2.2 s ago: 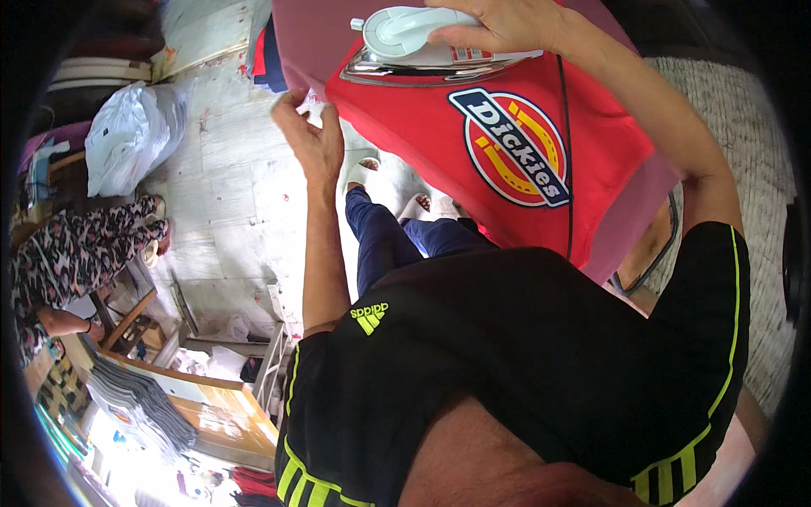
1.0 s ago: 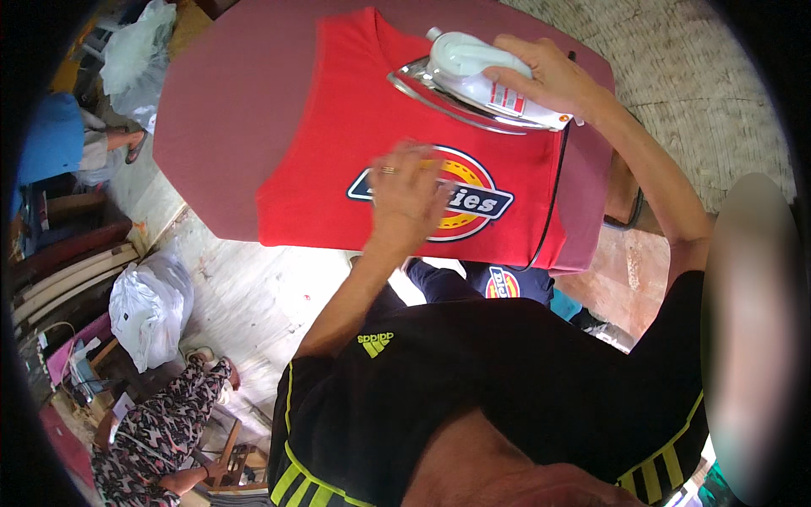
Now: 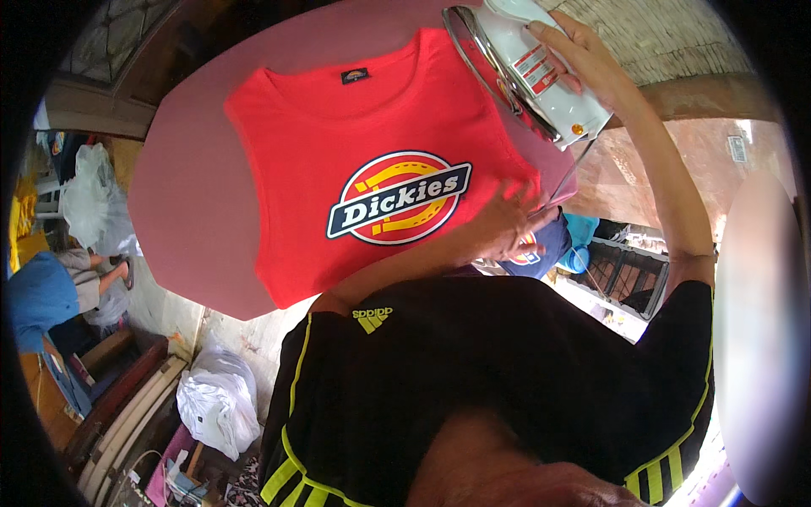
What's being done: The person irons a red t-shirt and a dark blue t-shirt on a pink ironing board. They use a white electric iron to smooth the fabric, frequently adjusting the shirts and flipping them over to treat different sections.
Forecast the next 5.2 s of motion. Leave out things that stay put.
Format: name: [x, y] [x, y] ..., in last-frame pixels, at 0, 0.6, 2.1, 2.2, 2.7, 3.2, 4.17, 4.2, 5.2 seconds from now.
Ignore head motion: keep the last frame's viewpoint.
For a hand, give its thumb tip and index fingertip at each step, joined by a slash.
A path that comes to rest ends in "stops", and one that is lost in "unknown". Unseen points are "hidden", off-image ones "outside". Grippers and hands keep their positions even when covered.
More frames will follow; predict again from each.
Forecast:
white electric iron: [532, 74] [478, 79] [493, 132] [487, 129] [412, 112] [302, 118] [561, 88] [575, 94] [582, 87]
left hand: [540, 247]/[550, 207] [415, 169]/[388, 128] [339, 173]/[288, 141] [326, 175]/[273, 146] [315, 168]/[268, 146] [293, 226]/[255, 209] [274, 239]/[243, 221] [272, 241]/[242, 223] [249, 253]/[238, 245]
right hand: [532, 29]/[531, 38] [467, 18]/[481, 24] [508, 131]/[508, 109] [504, 126]/[503, 104] [424, 102]/[425, 79] [269, 84]/[298, 64] [556, 41]/[557, 38] [574, 49]/[574, 49] [592, 58]/[602, 58]

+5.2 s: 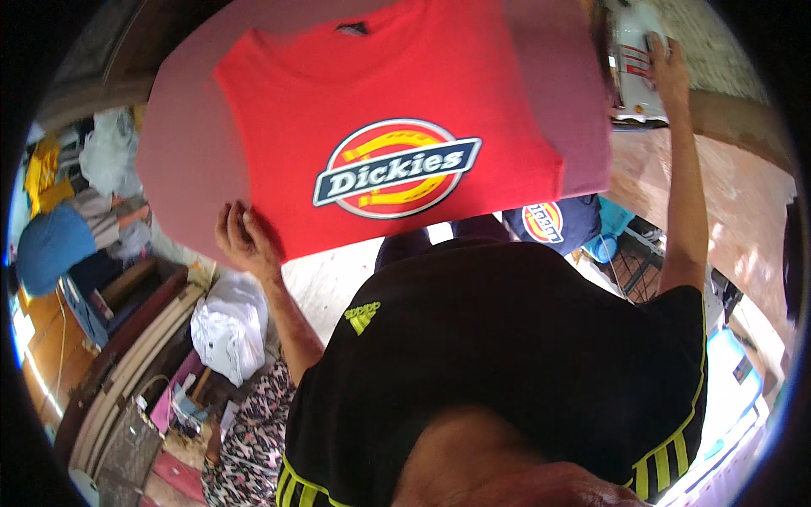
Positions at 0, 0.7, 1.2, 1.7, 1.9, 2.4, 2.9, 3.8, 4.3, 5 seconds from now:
white electric iron: [636, 66] [640, 103] stops
red sleeveless Dickies shirt: [387, 133] [393, 156] [387, 164] [452, 243] [513, 349] [536, 293] [575, 220] [548, 213] stops
dark blue Dickies shirt: hidden hidden [281, 206] [281, 206] [281, 206] [281, 206] [281, 206] [281, 206] [281, 206] [242, 184]
left hand: [246, 214]/[237, 205] [271, 249]/[254, 246] [258, 235]/[255, 239] [247, 294]/[241, 284] [266, 370]/[263, 359] [486, 225]/[493, 215] [497, 181]/[502, 173] [503, 214]/[512, 195] [419, 248]/[413, 234] [259, 211]/[255, 212]
right hand: [652, 37]/[663, 39] [605, 126]/[608, 116] [543, 157]/[554, 152] [601, 261]/[607, 259] [621, 355]/[625, 351] [609, 329]/[616, 319] [590, 298]/[592, 296] [555, 272]/[566, 267] [503, 285]/[504, 277] [368, 172]/[368, 137]

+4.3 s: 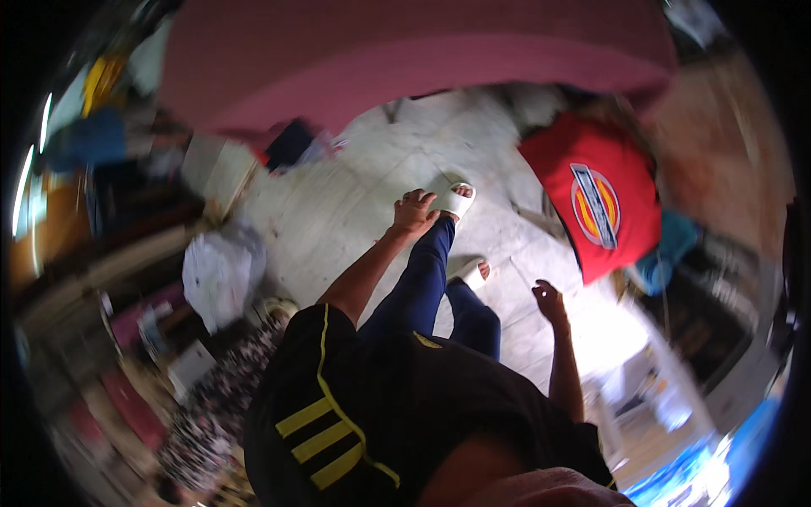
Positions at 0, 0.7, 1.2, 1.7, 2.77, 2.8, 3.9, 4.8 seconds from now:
dark blue Dickies shirt: [290, 143] [268, 113] [271, 103] [250, 105] [219, 194] [195, 190] outside outside
left hand: [437, 213]/[433, 195] [278, 142]/[275, 144] [270, 145]/[270, 148] [272, 131]/[274, 135] [232, 206]/[225, 176] [213, 199]/[206, 169] [209, 58]/[198, 58] [214, 95]/[213, 103]
right hand: [531, 290]/[535, 281] [352, 11]/outside [343, 15]/outside [349, 11]/outside unknown

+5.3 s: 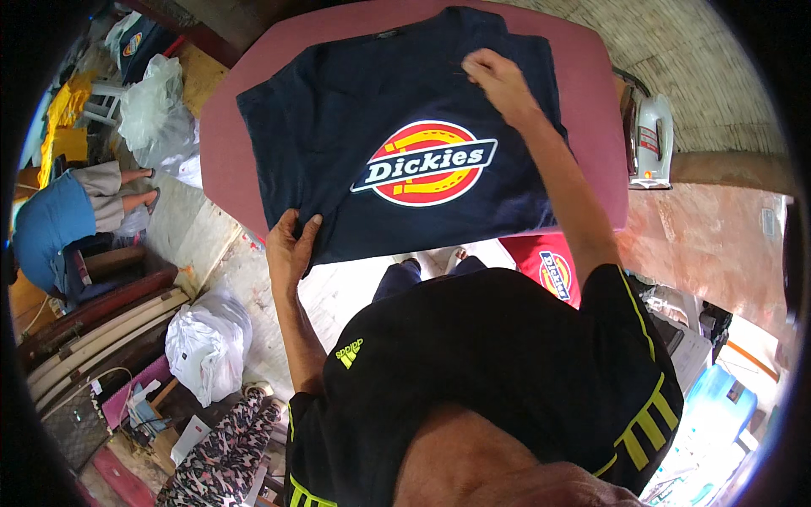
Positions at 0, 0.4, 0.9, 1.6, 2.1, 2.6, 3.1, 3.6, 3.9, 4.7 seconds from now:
dark blue Dickies shirt: [405, 142] [416, 141] [464, 160] [409, 233] [355, 100] [378, 122] [392, 140] [356, 135] stops
left hand: [316, 218]/[304, 227] [306, 232]/[274, 229] [274, 263]/[276, 258] [143, 381]/[122, 350] [100, 58]/[102, 55] [269, 226]/[260, 219] [290, 243]/[263, 217] [288, 239]/[271, 222] [279, 233]/[275, 225] [269, 232]/[255, 219]
right hand: [466, 69]/[467, 72] [584, 231]/[589, 215] [590, 164]/[590, 156] [608, 160]/[605, 127] unknown

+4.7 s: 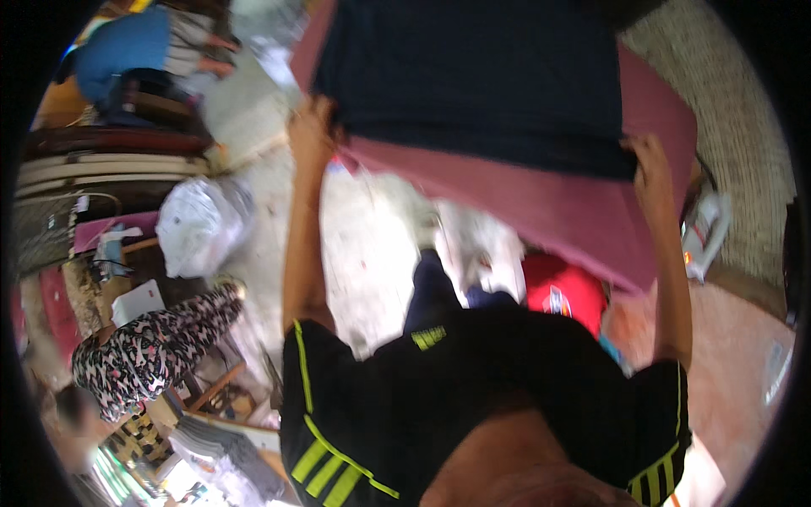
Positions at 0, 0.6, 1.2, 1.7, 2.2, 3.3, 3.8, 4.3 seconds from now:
dark blue Dickies shirt: [469, 82] outside [231, 310] [107, 368] [327, 333] [74, 210] [501, 89] [469, 95]

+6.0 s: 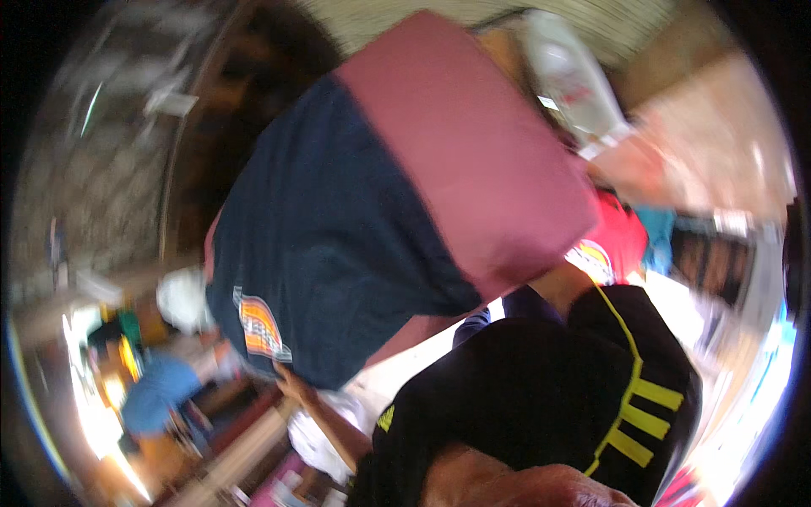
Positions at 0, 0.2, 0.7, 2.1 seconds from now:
dark blue Dickies shirt: [323, 241] [338, 236] [341, 266] [312, 268]
left hand: [271, 360]/[279, 359] [276, 351]/[278, 354] [288, 362]/[271, 378] [431, 320]/[432, 297]
right hand: [470, 187]/[463, 193] [476, 185]/[473, 191] [524, 254]/[530, 256] [377, 102]/[358, 89]

